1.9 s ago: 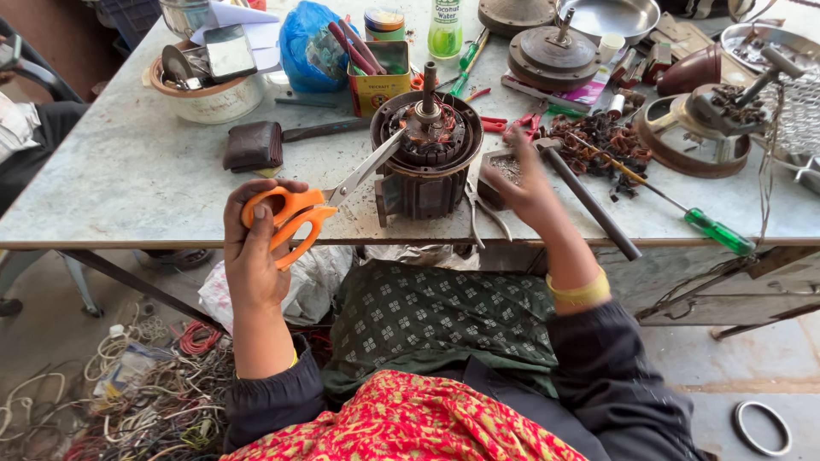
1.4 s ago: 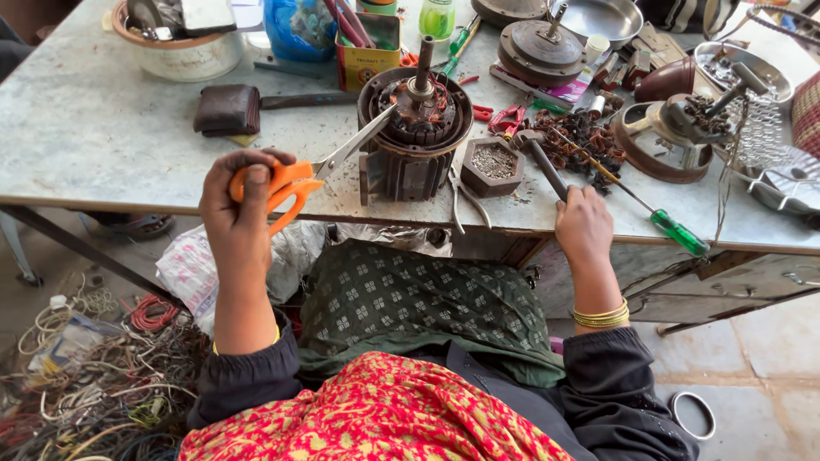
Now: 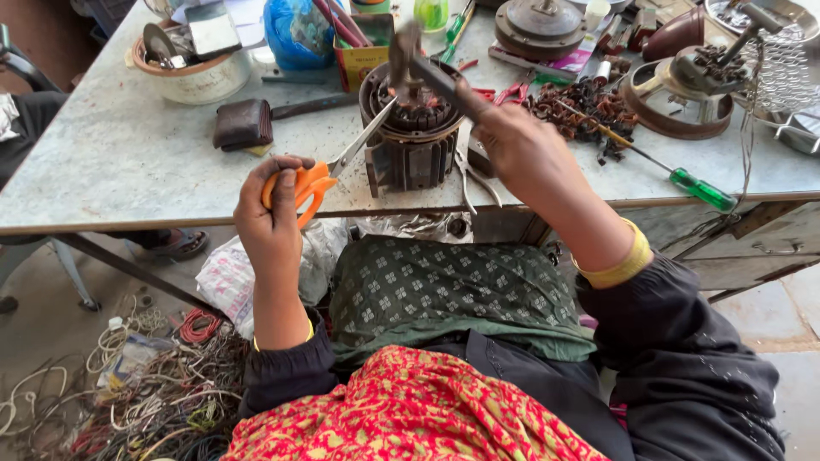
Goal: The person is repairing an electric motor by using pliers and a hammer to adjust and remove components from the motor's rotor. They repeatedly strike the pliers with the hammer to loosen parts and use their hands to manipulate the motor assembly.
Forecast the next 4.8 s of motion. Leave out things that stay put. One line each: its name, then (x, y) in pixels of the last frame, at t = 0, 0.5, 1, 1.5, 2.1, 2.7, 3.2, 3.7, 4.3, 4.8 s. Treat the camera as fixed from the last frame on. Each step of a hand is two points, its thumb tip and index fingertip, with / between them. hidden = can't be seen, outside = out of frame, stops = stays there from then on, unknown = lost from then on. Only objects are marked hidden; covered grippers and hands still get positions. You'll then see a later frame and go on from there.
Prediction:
dark-handled claw hammer: (448, 90) (456, 57) (490, 53) (487, 90) (447, 99) (467, 122) (460, 122) (466, 122) stops
left hand: (288, 171)/(291, 164) (291, 170)/(297, 162) (300, 175)/(303, 165) (310, 174)/(310, 165) (303, 173)/(300, 165) (266, 164)/(269, 167) (277, 165)/(277, 165) (315, 183)/(303, 177) (284, 180)/(285, 162) (288, 191)/(284, 155)
right hand: (483, 130)/(470, 86) (495, 122)/(485, 75) (492, 112)/(493, 77) (482, 128)/(468, 98) (477, 139)/(468, 110) (483, 168)/(479, 124) (483, 174)/(476, 131) (487, 171)/(482, 141) (485, 172)/(481, 127) (486, 175)/(479, 131)

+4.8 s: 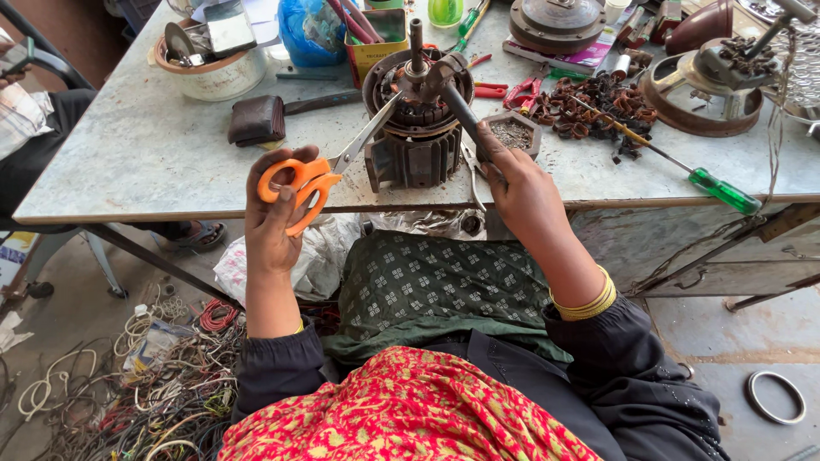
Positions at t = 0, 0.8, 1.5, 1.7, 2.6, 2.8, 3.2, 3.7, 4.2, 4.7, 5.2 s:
orange-handled scissors: (331, 165) (327, 165) (330, 162) (334, 161) (332, 161) (334, 154) (335, 154) (337, 156) (340, 155) (338, 155) (345, 150)
dark-handled claw hammer: (469, 120) (485, 44) (445, 89) (476, 63) (502, 83) (439, 82) (429, 102) (442, 60) (475, 51) (457, 57) (444, 104)
left hand: (287, 188)/(284, 152) (288, 165)/(295, 162) (286, 156)/(299, 155) (252, 173)/(299, 162) (204, 173)/(290, 158) (253, 166)/(293, 152) (284, 154)/(296, 146) (283, 156)/(295, 148) (289, 158)/(299, 150) (300, 155)/(297, 136) (330, 163)/(325, 135)
right hand: (491, 170)/(483, 124) (500, 127)/(498, 91) (485, 140)/(470, 87) (481, 124)/(477, 68) (496, 113)/(495, 84) (479, 127)/(463, 81) (465, 154)/(455, 104) (461, 121)/(450, 80) (471, 109)/(467, 49) (467, 107)/(464, 49) (463, 149)/(458, 101)

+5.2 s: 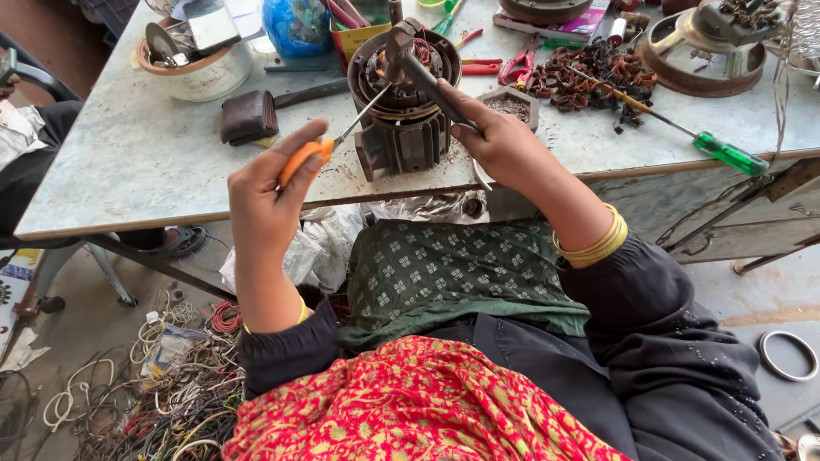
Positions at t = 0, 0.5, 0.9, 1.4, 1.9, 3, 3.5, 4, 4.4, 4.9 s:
orange-handled scissors: (333, 143) (320, 158) (323, 155) (323, 158) (324, 165) (325, 179) (309, 172) (418, 163) (456, 151) (470, 151)
dark-handled claw hammer: (433, 90) (420, 86) (424, 85) (414, 87) (461, 112) (565, 154) (565, 140) (583, 157) stops
left hand: (319, 157)/(312, 129) (279, 160)/(272, 140) (273, 160)/(270, 141) (311, 183)/(286, 154) (282, 180)/(294, 170) (313, 222)/(294, 164) (279, 209)/(264, 161) (461, 269)/(418, 168) (477, 245)/(453, 161) (447, 190)/(437, 151)
right hand: (456, 135)/(447, 86) (449, 136)/(432, 81) (453, 129)/(438, 79) (444, 136)/(429, 84) (465, 120)/(457, 86) (570, 178)/(577, 143) (575, 161)/(575, 134) (484, 202)/(463, 142) (545, 134)/(514, 139) (505, 155)/(486, 172)

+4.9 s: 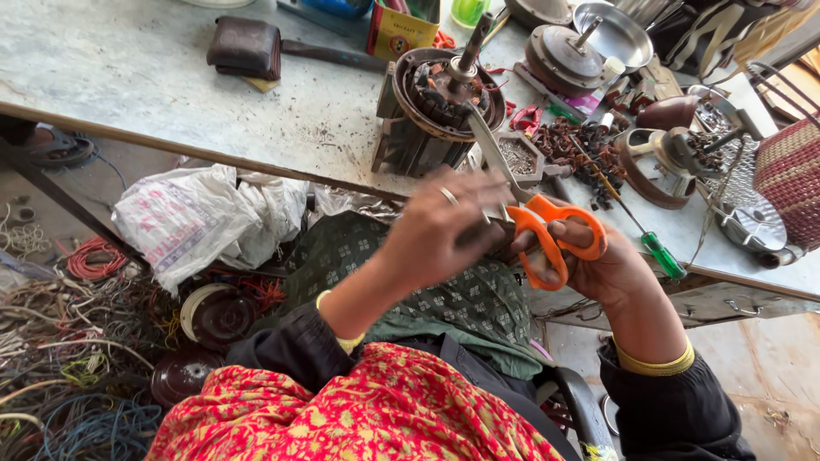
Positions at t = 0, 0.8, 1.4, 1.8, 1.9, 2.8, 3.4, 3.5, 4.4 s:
orange-handled scissors: (523, 202) (600, 277) (500, 310) (500, 310) (497, 310) (511, 264) (520, 261) stops
left hand: (499, 234)/(509, 196) (412, 167)/(406, 128) (412, 176)/(410, 136) (387, 157)/(383, 119) (385, 151)/(382, 115) (382, 130)/(375, 112) (382, 135)/(369, 109) (381, 135)/(369, 110) (369, 141)/(373, 132)
right hand: (564, 221)/(526, 225) (626, 343)/(581, 286) (497, 371)/(507, 303) (495, 363)/(506, 299) (494, 359)/(503, 299) (497, 307)/(517, 260) (501, 308)/(526, 261) (503, 309)/(527, 261) (500, 316)/(523, 264)

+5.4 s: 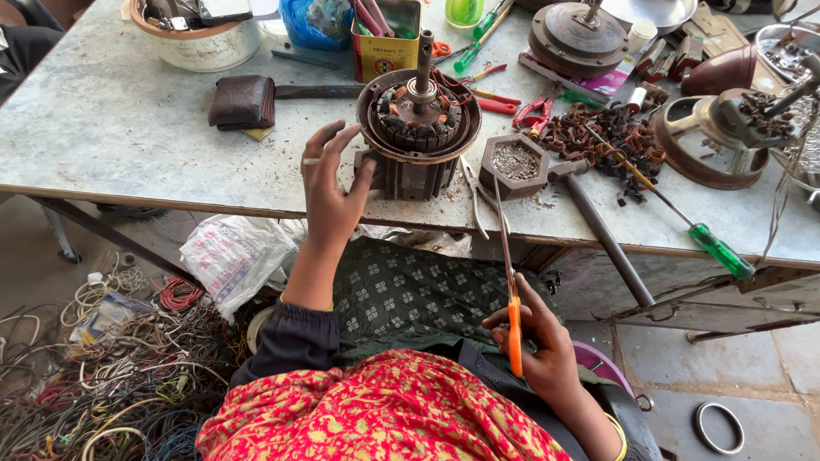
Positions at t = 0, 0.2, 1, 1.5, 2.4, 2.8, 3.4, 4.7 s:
orange-handled scissors: (512, 284) (509, 284) (509, 286) (499, 288) (491, 278) (485, 280) (482, 277) (473, 261)
open electric motor with rotor shaft: (415, 132) (415, 133) (408, 128) (412, 140) (431, 150) (424, 146) (429, 142) (429, 142)
left hand: (374, 163)/(357, 130) (382, 157)/(374, 135) (375, 180)/(353, 157) (399, 208)/(378, 195) (440, 246)/(427, 213) (425, 239)/(408, 205) (416, 233)/(412, 203) (407, 251)/(411, 229)
right hand: (498, 335)/(521, 276) (495, 337)/(516, 277) (492, 337)/(517, 275) (486, 339)/(509, 277) (484, 337)/(500, 275) (478, 336)/(493, 273) (478, 336)/(493, 273) (470, 332)/(489, 267)

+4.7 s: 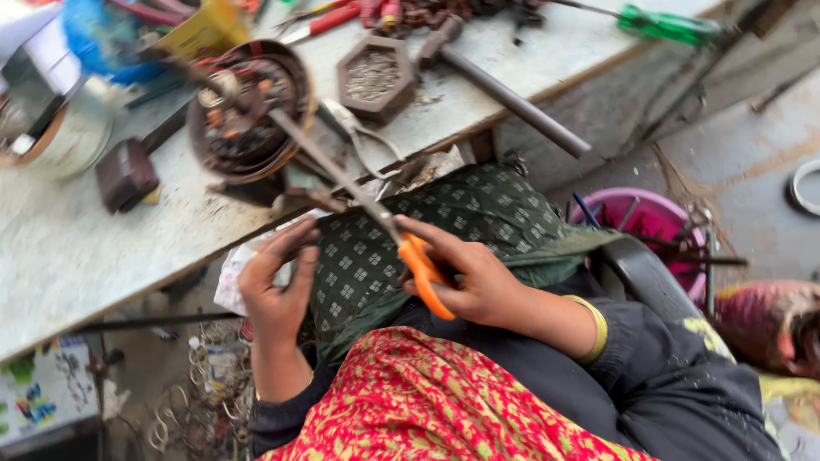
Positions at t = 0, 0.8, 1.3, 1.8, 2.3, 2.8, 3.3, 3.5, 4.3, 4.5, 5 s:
orange-handled scissors: (382, 220) (363, 209) (224, 250) (201, 256) (190, 253) (187, 229) (215, 261) (221, 261) (260, 232) (259, 217) (238, 232)
left hand: (313, 243)/(306, 220) (417, 337)/(392, 290) (199, 349)/(174, 279) (158, 347)/(146, 263) (143, 336)/(133, 246) (168, 340)/(145, 247) (203, 384)/(199, 293) (198, 389)/(202, 292) (304, 361)/(268, 267) (294, 337)/(252, 242) (306, 344)/(276, 242)
right hand: (412, 291)/(401, 218) (405, 272)/(400, 197) (303, 329)/(287, 224) (272, 333)/(254, 226) (261, 329)/(248, 222) (262, 339)/(252, 230) (284, 347)/(258, 254) (291, 345)/(264, 246) (334, 325)/(310, 266) (329, 317)/(312, 252) (351, 125)/(325, 79)

